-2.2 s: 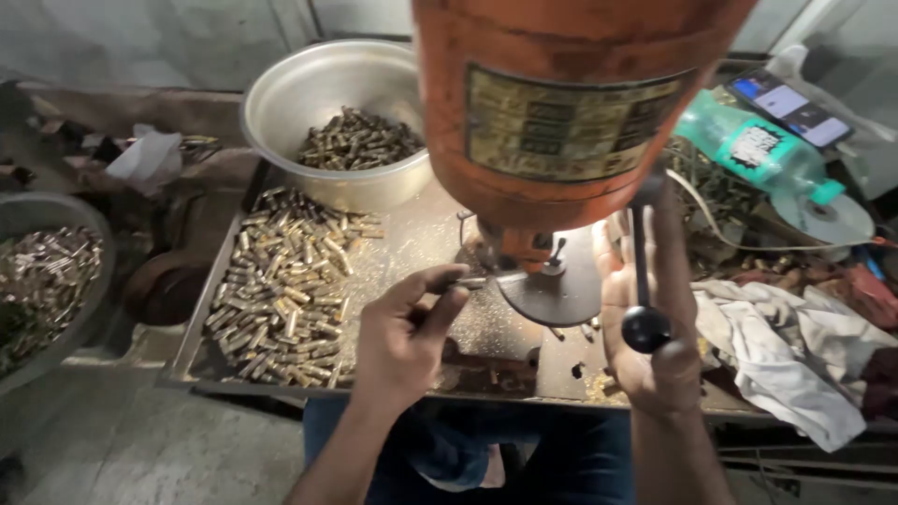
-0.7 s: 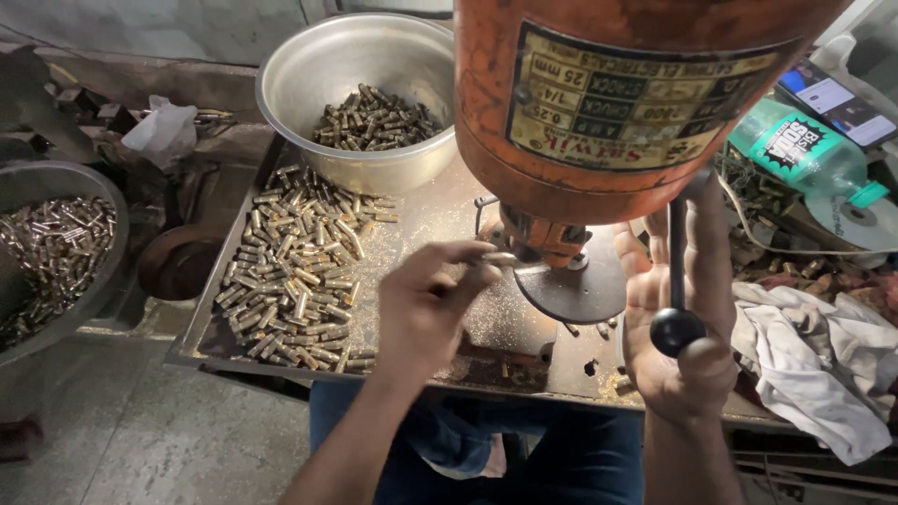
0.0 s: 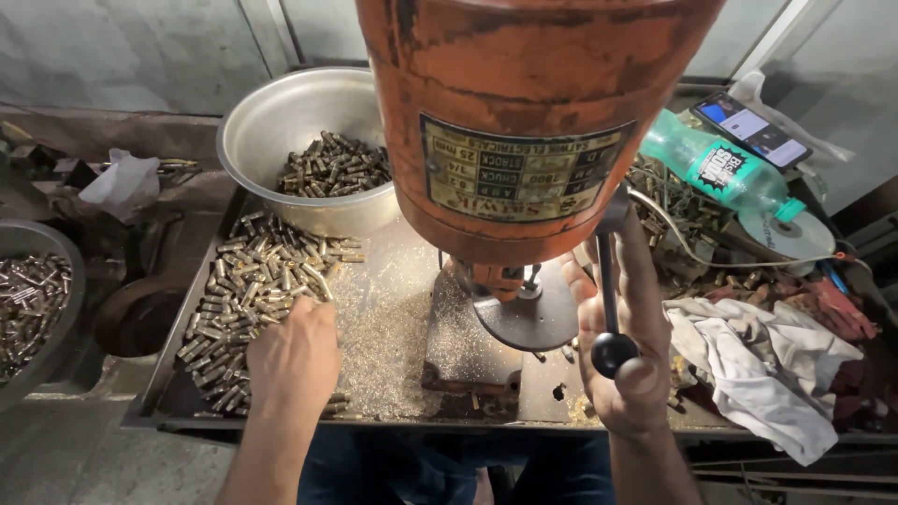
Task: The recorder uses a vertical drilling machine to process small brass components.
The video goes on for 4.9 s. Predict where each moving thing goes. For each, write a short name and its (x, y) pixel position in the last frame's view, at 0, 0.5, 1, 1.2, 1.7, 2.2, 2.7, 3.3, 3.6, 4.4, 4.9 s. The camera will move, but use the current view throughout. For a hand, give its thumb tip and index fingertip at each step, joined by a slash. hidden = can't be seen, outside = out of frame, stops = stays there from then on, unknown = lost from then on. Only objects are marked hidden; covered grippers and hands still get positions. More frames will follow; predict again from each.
drill feed lever with black ball knob: (610, 311) (607, 307) (605, 308) (605, 307) (595, 306) (582, 289) (607, 303) (600, 306) (600, 302) (611, 298) (615, 299)
small brass pin: hidden hidden (407, 302) (455, 301) (476, 299) (474, 298) (371, 294) (261, 289) (265, 305) hidden hidden
left hand: (330, 327)/(329, 327) (341, 327)/(336, 323) (402, 312)/(408, 294) (446, 313)/(451, 298) (472, 306)/(464, 290) (471, 303)/(463, 287) (334, 244)/(343, 254) (229, 273)/(237, 258) (236, 286)/(251, 274) (353, 257)/(358, 259) (393, 316)/(393, 317)
right hand: (639, 370)/(619, 201) (637, 359)/(618, 203) (690, 398)/(631, 195) (644, 368)/(625, 194) (594, 352)/(609, 192) (565, 338)/(614, 199) (628, 349)/(626, 192) (619, 350)/(617, 191) (614, 351)/(617, 185) (651, 343)/(591, 231) (662, 349)/(621, 186)

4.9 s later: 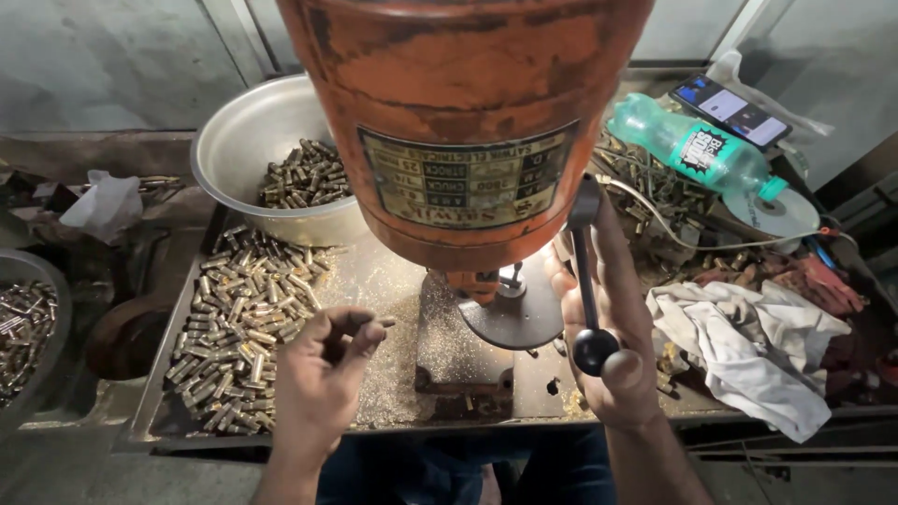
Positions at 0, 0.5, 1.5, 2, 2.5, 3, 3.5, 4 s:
drill feed lever with black ball knob: (589, 309) (585, 314) (575, 311) (581, 316) (590, 313) (590, 310) (581, 312) (564, 311)
small brass pin: (383, 323) (447, 313) (459, 307) hidden hidden hidden hidden hidden
small brass pin: hidden hidden hidden hidden hidden (402, 304) (455, 304) (460, 309)
left hand: (380, 330)/(381, 330) (438, 324)/(436, 302) (458, 313)/(450, 300) (339, 269)/(339, 266) (326, 282)/(333, 280) (394, 322)/(399, 296) (450, 316)/(449, 298) (457, 321)/(452, 302)
right hand: (630, 361)/(595, 192) (609, 373)/(595, 195) (551, 365)/(590, 217) (606, 370)/(593, 208) (633, 370)/(571, 291) (626, 362)/(585, 269) (599, 354)/(600, 208) (560, 350)/(591, 223)

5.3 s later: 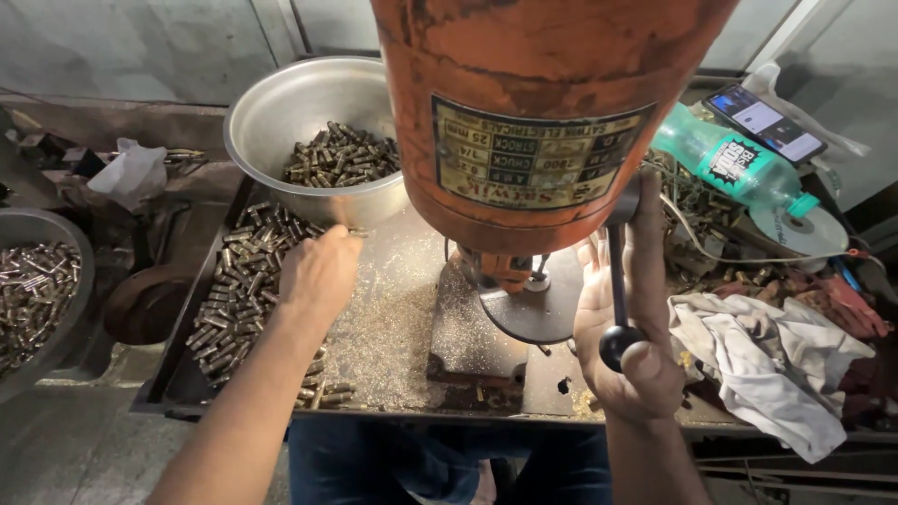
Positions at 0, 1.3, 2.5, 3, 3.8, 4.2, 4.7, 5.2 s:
drill feed lever with black ball knob: (619, 306) (618, 300) (614, 300) (594, 291) (622, 296) (611, 283) (625, 291) (621, 290)
small brass pin: hidden (374, 285) (473, 286) (476, 288) (388, 246) hidden hidden hidden
left hand: (348, 249)/(345, 261) (387, 279)/(370, 289) (471, 299)/(472, 284) (473, 294)/(468, 281) (383, 255)/(385, 253) (343, 239)/(345, 244) (355, 259)/(360, 252) (462, 290)/(462, 268)
right hand: (634, 348)/(641, 163) (636, 350)/(641, 169) (669, 362)/(638, 169) (565, 332)/(628, 175) (700, 286)/(637, 161) (636, 329)/(633, 169) (655, 332)/(640, 164) (741, 296)/(634, 156)

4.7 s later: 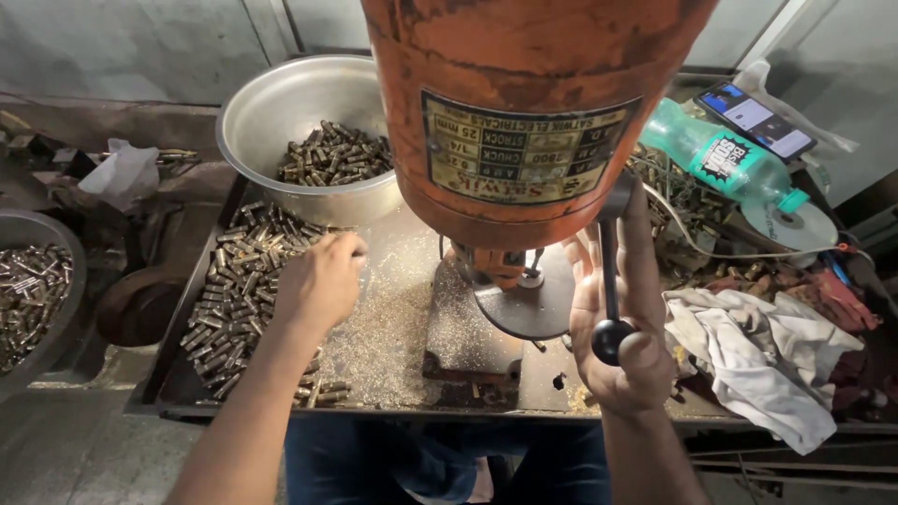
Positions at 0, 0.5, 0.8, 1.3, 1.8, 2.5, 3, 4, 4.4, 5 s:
drill feed lever with black ball knob: (612, 299) (611, 296) (584, 297) (574, 282) (604, 296) (601, 296) (598, 299) (579, 284) (590, 299) (603, 305)
small brass pin: hidden hidden hidden hidden hidden (378, 255) (443, 291) (467, 290) (466, 290) hidden
left hand: (348, 264)/(354, 257) (454, 296)/(454, 274) (461, 295)/(454, 278) (459, 300)/(457, 283) (345, 226)/(351, 231) (387, 260)/(385, 253) (439, 302)/(440, 284) (465, 299)/(462, 282) (459, 300)/(459, 279) (335, 246)/(337, 249)
right hand: (640, 341)/(628, 172) (729, 302)/(622, 164) (584, 340)/(614, 172) (554, 332)/(617, 176) (677, 289)/(627, 168) (630, 338)/(619, 172) (649, 358)/(616, 173) (550, 335)/(613, 180) (603, 347)/(615, 166) (620, 351)/(623, 181)

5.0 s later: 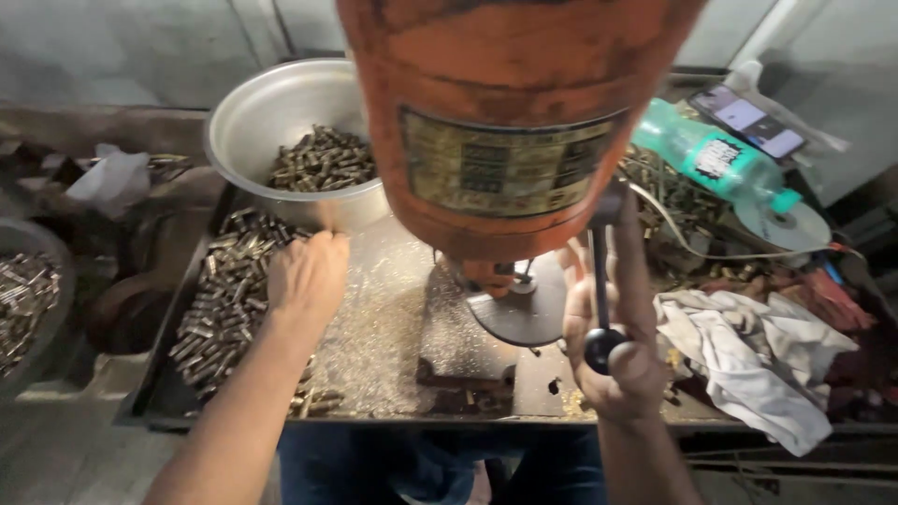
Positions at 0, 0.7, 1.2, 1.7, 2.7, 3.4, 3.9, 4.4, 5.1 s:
drill feed lever with black ball knob: (602, 306) (604, 307) (604, 308) (604, 309) (605, 307) (578, 289) (598, 304) stops
left hand: (332, 249)/(334, 251) (298, 291)/(302, 293) (315, 271)/(319, 274) (327, 285)/(327, 286) (450, 304)/(447, 285) (463, 298)/(457, 286) (452, 301)/(449, 281) (342, 295)/(339, 289) (445, 301)/(443, 284)
right hand: (621, 353)/(620, 181) (628, 354)/(617, 179) (626, 357)/(619, 181) (627, 357)/(618, 184) (670, 382)/(626, 180) (554, 336)/(613, 182) (617, 348)/(626, 177) (613, 338)/(616, 178) (632, 350)/(612, 166)

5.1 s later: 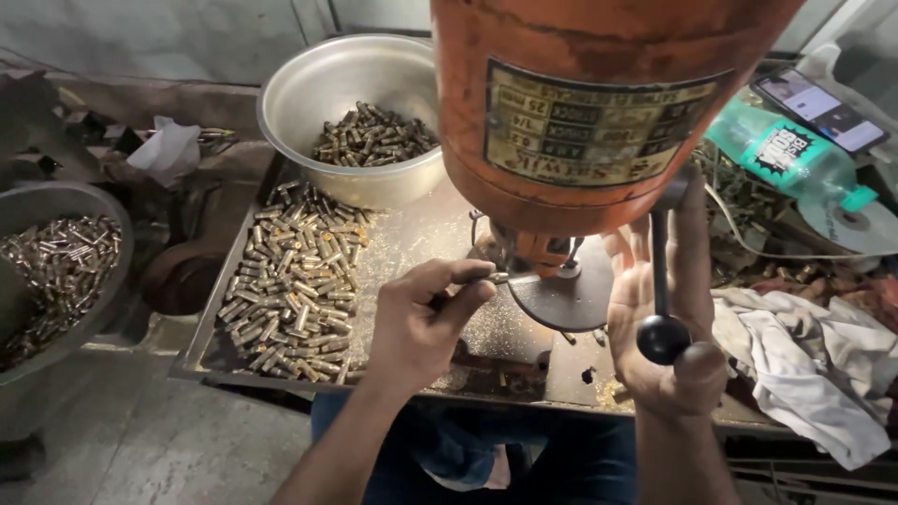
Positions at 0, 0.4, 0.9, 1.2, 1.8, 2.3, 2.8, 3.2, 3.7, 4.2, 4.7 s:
drill feed lever with black ball knob: (661, 295) (646, 291) (640, 291) (655, 294) (669, 280) (666, 283) (677, 289) (663, 286) (638, 273) (666, 286) (672, 284)
small brass pin: (497, 276) (508, 278) (508, 277) (458, 264) hidden hidden hidden hidden hidden hidden hidden
small brass pin: hidden hidden hidden hidden hidden hidden (492, 265) (513, 269) (516, 274) (484, 245) hidden
left hand: (488, 288)/(486, 270) (505, 285)/(500, 269) (507, 288)/(502, 271) (452, 277)/(452, 257) (359, 246)/(355, 242) (361, 271)/(361, 269) (483, 279)/(489, 260) (510, 279)/(507, 261) (513, 284)/(510, 268) (485, 256)/(487, 232) (324, 164)/(333, 161)
right hand: (713, 350)/(684, 155) (647, 340)/(682, 163) (606, 325)/(680, 164) (734, 298)/(682, 159) (743, 272)/(690, 158) (682, 327)/(695, 152) (772, 282)/(702, 154) (726, 292)/(693, 148) (691, 308)/(693, 152) (743, 294)/(700, 137) (692, 329)/(696, 148)

